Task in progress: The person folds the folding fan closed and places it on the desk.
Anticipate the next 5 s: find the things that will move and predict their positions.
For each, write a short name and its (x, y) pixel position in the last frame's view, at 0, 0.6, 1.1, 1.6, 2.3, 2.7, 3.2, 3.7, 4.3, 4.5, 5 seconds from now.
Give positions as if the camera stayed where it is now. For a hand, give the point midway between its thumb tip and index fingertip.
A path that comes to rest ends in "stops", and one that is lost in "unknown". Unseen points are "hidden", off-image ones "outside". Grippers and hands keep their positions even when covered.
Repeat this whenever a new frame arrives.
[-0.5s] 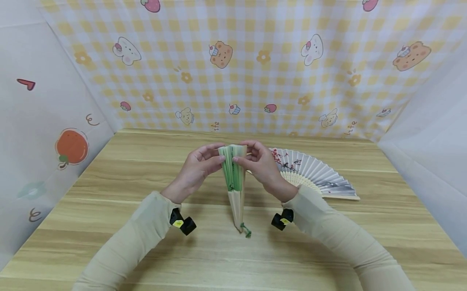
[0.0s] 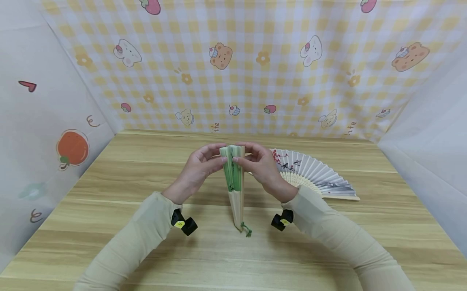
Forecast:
green folding fan with tassel: (234, 184) (234, 183) (233, 183) (232, 183) (230, 186) (223, 188) (210, 187) (202, 186) (197, 187) stops
left hand: (222, 152) (223, 152) (221, 151) (221, 150) (221, 151) (216, 150) (205, 146) (199, 148) (196, 151) (195, 152) (195, 157)
right hand: (232, 153) (231, 151) (232, 151) (231, 152) (227, 151) (220, 150) (209, 150) (202, 152) (200, 156) (200, 157) (202, 160)

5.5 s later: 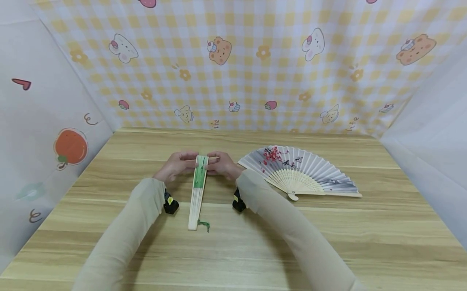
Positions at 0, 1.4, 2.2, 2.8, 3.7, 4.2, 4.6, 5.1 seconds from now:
green folding fan with tassel: (198, 190) (202, 168) stops
left hand: (194, 159) (193, 163) (193, 154) (207, 155) (241, 156) (244, 156) (244, 158) (241, 158)
right hand: (202, 162) (204, 163) (210, 172) (237, 182) (293, 171) (320, 168) (333, 169) (348, 173)

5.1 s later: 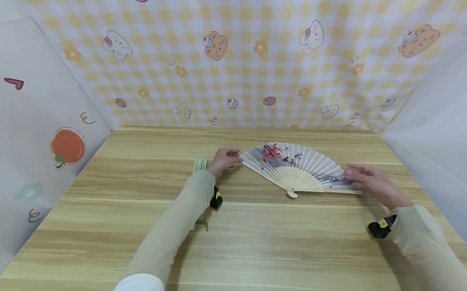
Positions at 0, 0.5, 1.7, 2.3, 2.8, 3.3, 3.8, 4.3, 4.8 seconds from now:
right hand: (348, 170) (355, 172) (352, 178) (350, 180) (351, 179) (350, 180) (351, 179) (351, 180) (350, 183)

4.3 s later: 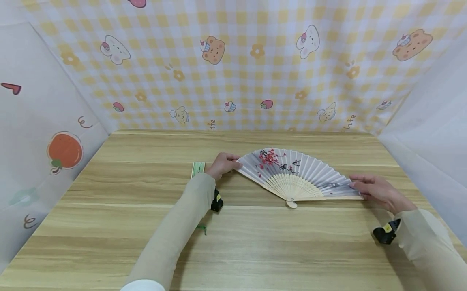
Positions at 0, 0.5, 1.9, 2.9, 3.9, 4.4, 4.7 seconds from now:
white folding fan with red blossoms: (296, 175) (295, 174) (291, 168) (288, 163) (286, 160) stops
left hand: (239, 163) (239, 163) (234, 161) (229, 158) (225, 157) stops

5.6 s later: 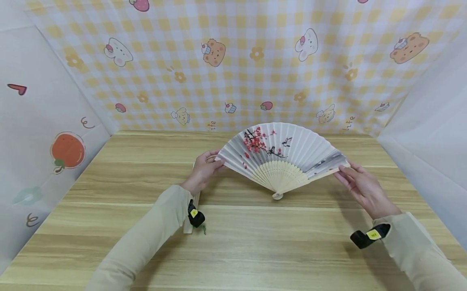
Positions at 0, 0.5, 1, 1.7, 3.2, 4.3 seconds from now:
white folding fan with red blossoms: (280, 158) (278, 155) (273, 150) (265, 148) (255, 152) (256, 158)
left hand: (220, 157) (216, 156) (209, 155) (200, 153) (193, 153) (198, 152)
right hand: (343, 164) (340, 159) (337, 155) (327, 152) (316, 149) (311, 148)

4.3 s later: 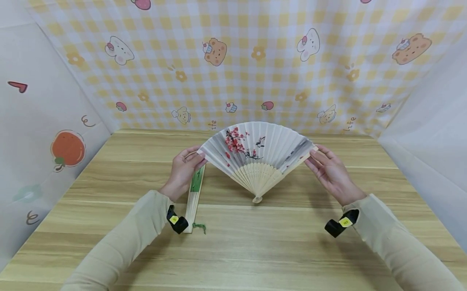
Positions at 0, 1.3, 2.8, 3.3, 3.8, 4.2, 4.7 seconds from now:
white folding fan with red blossoms: (257, 158) (258, 165) (257, 170) (257, 174) (256, 177) (256, 178) (256, 181)
left hand: (199, 151) (206, 150) (214, 147) (216, 148) (219, 149) (220, 149) (223, 150)
right hand: (312, 148) (304, 147) (299, 149) (295, 150) (292, 152) (289, 153) (285, 154)

